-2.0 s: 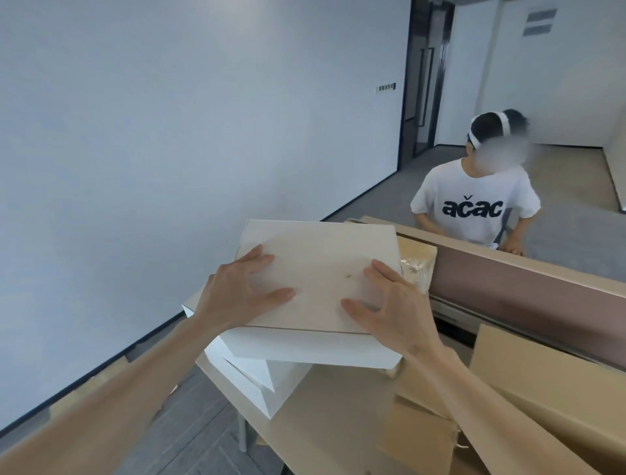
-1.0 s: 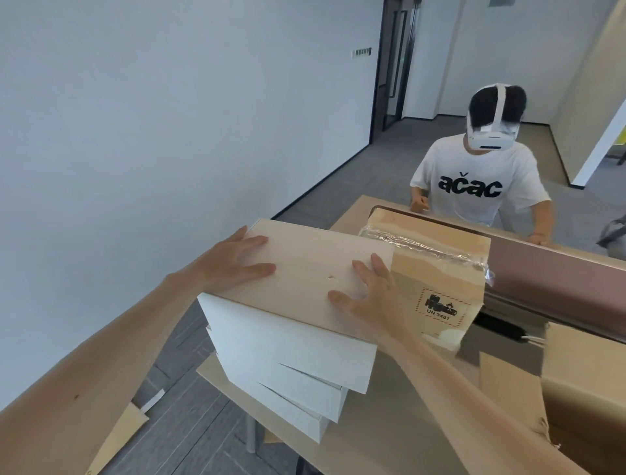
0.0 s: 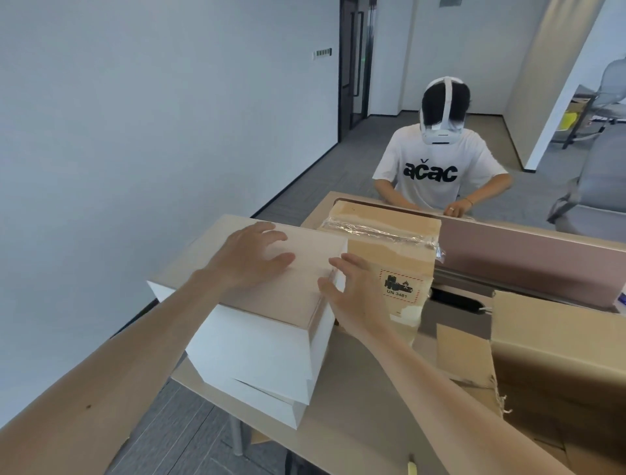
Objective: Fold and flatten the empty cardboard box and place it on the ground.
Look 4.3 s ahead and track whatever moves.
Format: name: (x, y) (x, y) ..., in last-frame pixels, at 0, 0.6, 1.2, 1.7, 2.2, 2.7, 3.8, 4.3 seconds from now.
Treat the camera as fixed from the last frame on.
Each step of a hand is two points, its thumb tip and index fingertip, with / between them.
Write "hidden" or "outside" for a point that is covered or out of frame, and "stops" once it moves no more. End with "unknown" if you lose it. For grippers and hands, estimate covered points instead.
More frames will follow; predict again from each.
white box: (256, 289) (235, 272) stops
brown cardboard box: (553, 392) (553, 392) (553, 392) (558, 439) (590, 441) (585, 452) (589, 422) outside
left hand: (291, 253)/(286, 235) (528, 365)/(514, 346) (542, 420)/(520, 394) (491, 385)/(462, 356) (533, 362)/(526, 340) (514, 436)/(546, 423) outside/(521, 421) outside/(535, 390)
right hand: (322, 278)/(329, 258) (561, 376)/(547, 368) outside outside outside outside outside outside

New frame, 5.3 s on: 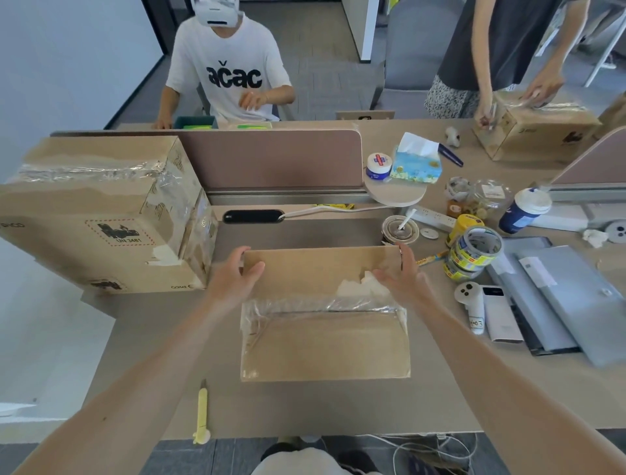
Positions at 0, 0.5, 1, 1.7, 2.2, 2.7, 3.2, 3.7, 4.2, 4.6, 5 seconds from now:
brown cardboard box: (325, 311) (325, 300) (325, 329) stops
yellow utility knife: (202, 414) (202, 414) (202, 414) (202, 414) (203, 388) (249, 334) (270, 324) (263, 320) (250, 326) (253, 326) (274, 324)
left hand: (262, 262)/(249, 248) (264, 277)/(260, 295) (250, 303)/(248, 322) (205, 402)/(193, 400) (208, 377)/(202, 388) (251, 321)/(255, 323) (259, 316)/(255, 318) (266, 343)/(259, 301) (263, 343)/(255, 302) stops
right hand: (376, 269)/(395, 244) (367, 281)/(385, 264) (370, 306)/(381, 276) (276, 345)/(278, 318) (278, 341)/(279, 323) (252, 315)/(238, 321) (267, 308)/(262, 316) (266, 319)/(271, 323) (260, 317)/(262, 316) (266, 322)/(263, 315) (281, 322)/(289, 317)

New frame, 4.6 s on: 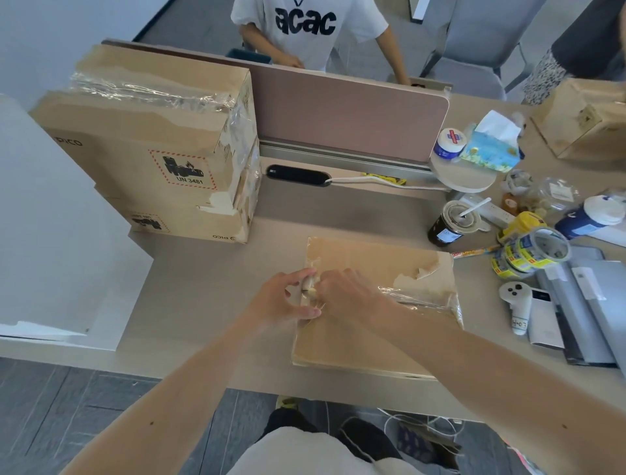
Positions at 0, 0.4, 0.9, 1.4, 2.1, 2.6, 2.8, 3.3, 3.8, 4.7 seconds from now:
yellow utility knife: (312, 293) (333, 295) (411, 304) (421, 307) (461, 310) (477, 314) (499, 329) (478, 310) (477, 308) (488, 351)
left hand: (320, 311)/(315, 268) (320, 311)/(314, 269) (330, 319)/(319, 272) (420, 327)/(412, 268) (422, 329)/(407, 265) (422, 330)/(406, 266) (423, 330)/(406, 267) (415, 314)/(434, 256) (420, 308)/(439, 257) (417, 308)/(435, 256)
right hand: (326, 291)/(320, 283) (340, 293)/(346, 289) (407, 306)/(422, 302) (426, 307)/(431, 303) (476, 308)/(461, 300) (498, 316)/(485, 308) (512, 328)/(505, 329) (485, 317)/(478, 329) (480, 314)/(485, 332) (491, 354)/(485, 368)

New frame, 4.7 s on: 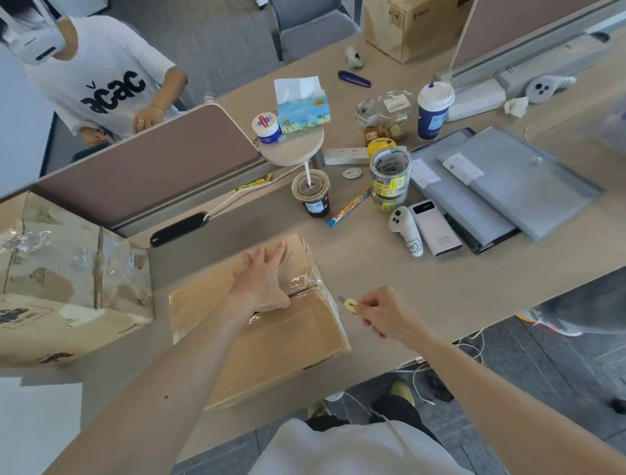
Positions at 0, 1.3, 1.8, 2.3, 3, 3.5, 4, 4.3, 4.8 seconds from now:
yellow utility knife: (351, 306) (137, 349) (155, 346) (157, 345) (152, 347) (158, 344) (150, 353) (151, 358) (156, 373)
left hand: (281, 302)/(281, 244) (146, 334)/(158, 349) (164, 340)/(172, 359) (166, 339)/(175, 356) (161, 341)/(168, 359) (167, 338)/(167, 361) (165, 345)/(147, 371) (166, 351)/(148, 376) (170, 368)/(158, 399)
right hand: (357, 306)/(358, 322) (194, 379)/(199, 326) (197, 363)/(200, 318) (199, 360)/(201, 318) (199, 361)/(203, 318) stops

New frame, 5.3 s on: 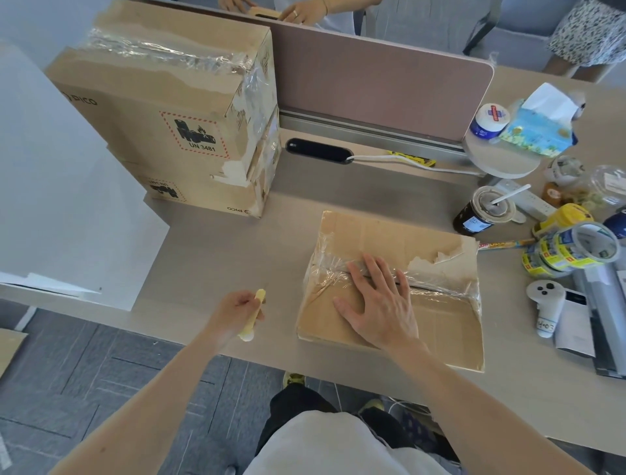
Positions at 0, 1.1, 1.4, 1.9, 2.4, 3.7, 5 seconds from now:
brown cardboard box: (393, 289) (392, 292) (389, 290) (396, 275) (392, 304) (393, 282) (400, 284)
yellow utility knife: (253, 313) (258, 331) stops
left hand: (255, 302)/(262, 309) (326, 239)/(315, 229) (375, 271)/(391, 226) (382, 252)/(397, 207) (385, 251)/(397, 207) (387, 205)/(373, 170) (295, 224)/(309, 191)
right hand: (338, 297)/(351, 263) (392, 305)/(405, 287) (388, 306)/(403, 276) (403, 287)/(433, 272) (450, 326)/(463, 307) (414, 317)/(464, 280) (533, 307)/(526, 321)

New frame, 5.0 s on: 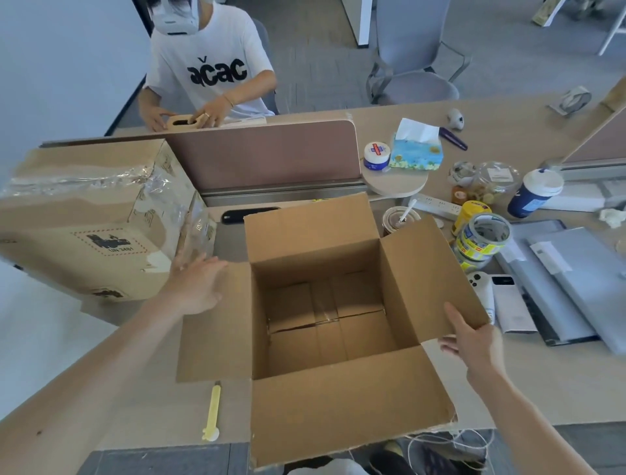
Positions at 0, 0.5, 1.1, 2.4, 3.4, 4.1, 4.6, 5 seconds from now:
brown cardboard box: (328, 318) (328, 324) (314, 304) (320, 281) (323, 286) (326, 257) (331, 253) (337, 255)
left hand: (220, 292)/(229, 259) (257, 258)/(247, 259) (217, 230)/(211, 248) (182, 198)/(180, 206) (275, 258)/(256, 224) (315, 292)/(340, 282) (367, 266)/(404, 172) (401, 255)/(401, 198)
right hand: (443, 305)/(447, 318) (419, 316)/(415, 331) (428, 322)/(424, 340) (447, 285)/(453, 307) (435, 258)/(447, 291) (436, 260)/(434, 273) (437, 268)/(422, 272) (446, 275)/(438, 286)

